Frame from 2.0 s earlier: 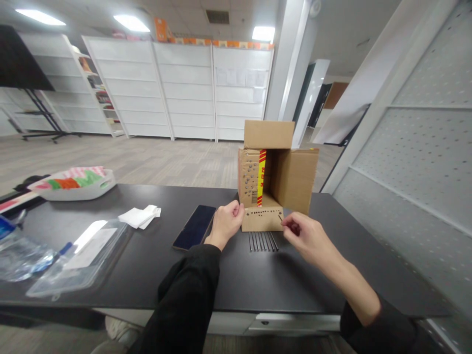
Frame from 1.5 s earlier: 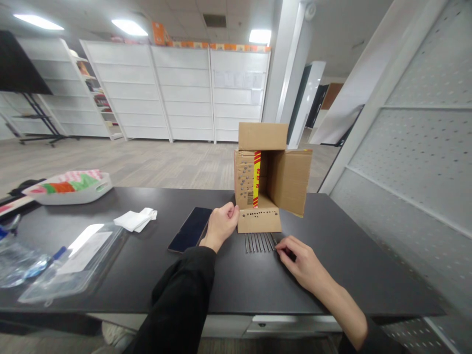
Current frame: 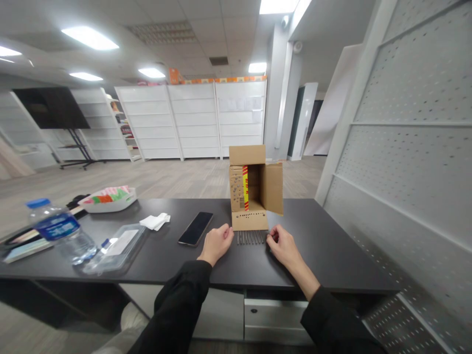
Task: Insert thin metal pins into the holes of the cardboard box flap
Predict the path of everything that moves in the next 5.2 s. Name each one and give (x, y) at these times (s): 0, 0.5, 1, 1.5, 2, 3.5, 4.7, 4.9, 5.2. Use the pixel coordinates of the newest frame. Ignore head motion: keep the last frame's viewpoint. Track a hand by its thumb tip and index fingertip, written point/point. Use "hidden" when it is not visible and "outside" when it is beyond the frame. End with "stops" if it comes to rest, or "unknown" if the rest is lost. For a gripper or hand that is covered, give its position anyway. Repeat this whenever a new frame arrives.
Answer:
left hand: (231, 229)/(225, 239) (231, 230)/(229, 236) (232, 231)/(232, 232) (233, 230)/(230, 233) (230, 227)/(226, 234) (227, 215)/(228, 225) stops
right hand: (270, 236)/(271, 238) (271, 233)/(271, 237) (272, 232)/(272, 237) (268, 233)/(269, 238) (266, 234)/(266, 238) (250, 232)/(246, 228) (240, 245)/(235, 236) stops

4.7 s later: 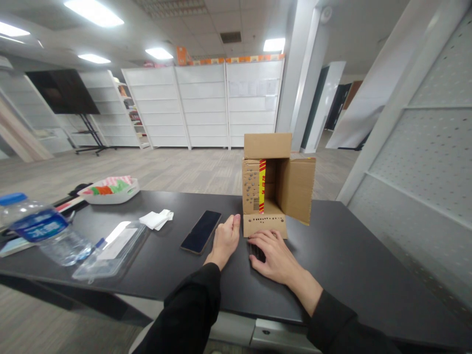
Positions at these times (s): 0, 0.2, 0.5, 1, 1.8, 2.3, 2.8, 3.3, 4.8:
thin metal pin: (252, 249) (252, 249) (252, 249) (252, 249) (252, 247) (254, 238) (255, 218) stops
right hand: (254, 256)/(247, 245) (253, 256)/(248, 246) (253, 256)/(247, 247) (252, 256)/(248, 247) (251, 248)/(248, 247) (258, 237)/(252, 238) (262, 217)/(257, 216) (260, 217)/(255, 216) (255, 219)/(254, 221)

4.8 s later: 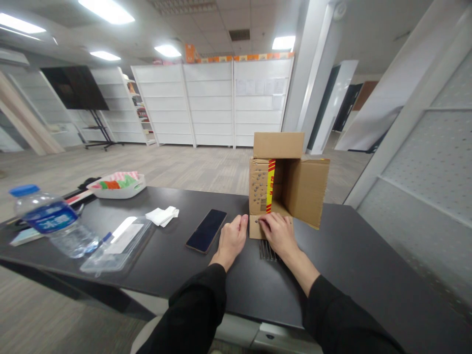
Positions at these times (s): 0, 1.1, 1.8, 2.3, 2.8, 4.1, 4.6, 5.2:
thin metal pin: (260, 250) (260, 250) (260, 250) (260, 250) (261, 251) (268, 218) stops
right hand: (262, 220)/(260, 222) (265, 243)/(262, 239) (263, 259)/(257, 248) (263, 259)/(257, 249) (262, 258)/(257, 250) (274, 219)/(269, 220) (273, 219)/(267, 218) (268, 221)/(264, 220)

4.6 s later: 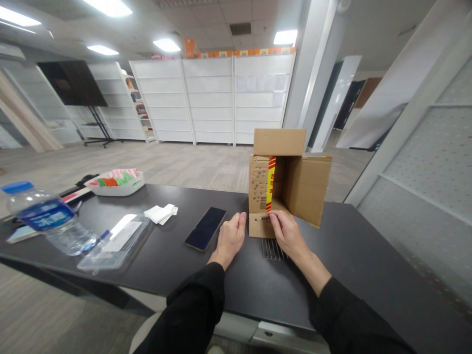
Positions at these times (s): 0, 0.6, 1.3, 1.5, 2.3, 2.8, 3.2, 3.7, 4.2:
right hand: (272, 217)/(267, 216) (268, 219)/(263, 218) (264, 220)/(262, 221) (264, 219)/(262, 221) (266, 221)/(264, 222) (271, 227)/(269, 227) (269, 250)/(264, 243) (266, 255)/(261, 247) (265, 257)/(260, 248)

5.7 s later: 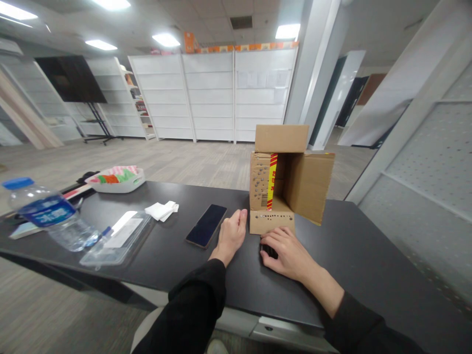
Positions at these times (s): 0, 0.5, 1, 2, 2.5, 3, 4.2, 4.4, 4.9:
thin metal pin: (262, 246) (261, 244) (273, 219) (268, 214) stops
right hand: (264, 252)/(261, 248) (264, 245)/(261, 246) (277, 223)/(270, 221) (273, 217)/(268, 214) (271, 218)/(267, 217) (268, 216)/(266, 217) (272, 231)/(269, 231) (273, 243)/(268, 242) (270, 251)/(265, 246)

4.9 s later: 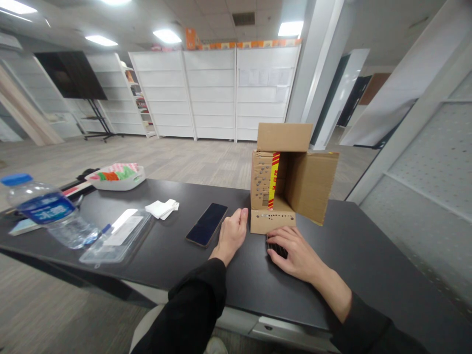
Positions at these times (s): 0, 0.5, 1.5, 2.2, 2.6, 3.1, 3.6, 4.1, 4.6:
thin metal pin: (267, 245) (267, 245) (267, 245) (265, 244) (265, 242) (270, 232) (275, 213) stops
right hand: (271, 250)/(266, 246) (270, 253)/(265, 246) (268, 254)/(263, 246) (269, 247)/(264, 244) (269, 243)/(264, 243) (275, 232)/(269, 231) (281, 215)/(275, 213) (279, 215)/(273, 212) (276, 216)/(271, 213)

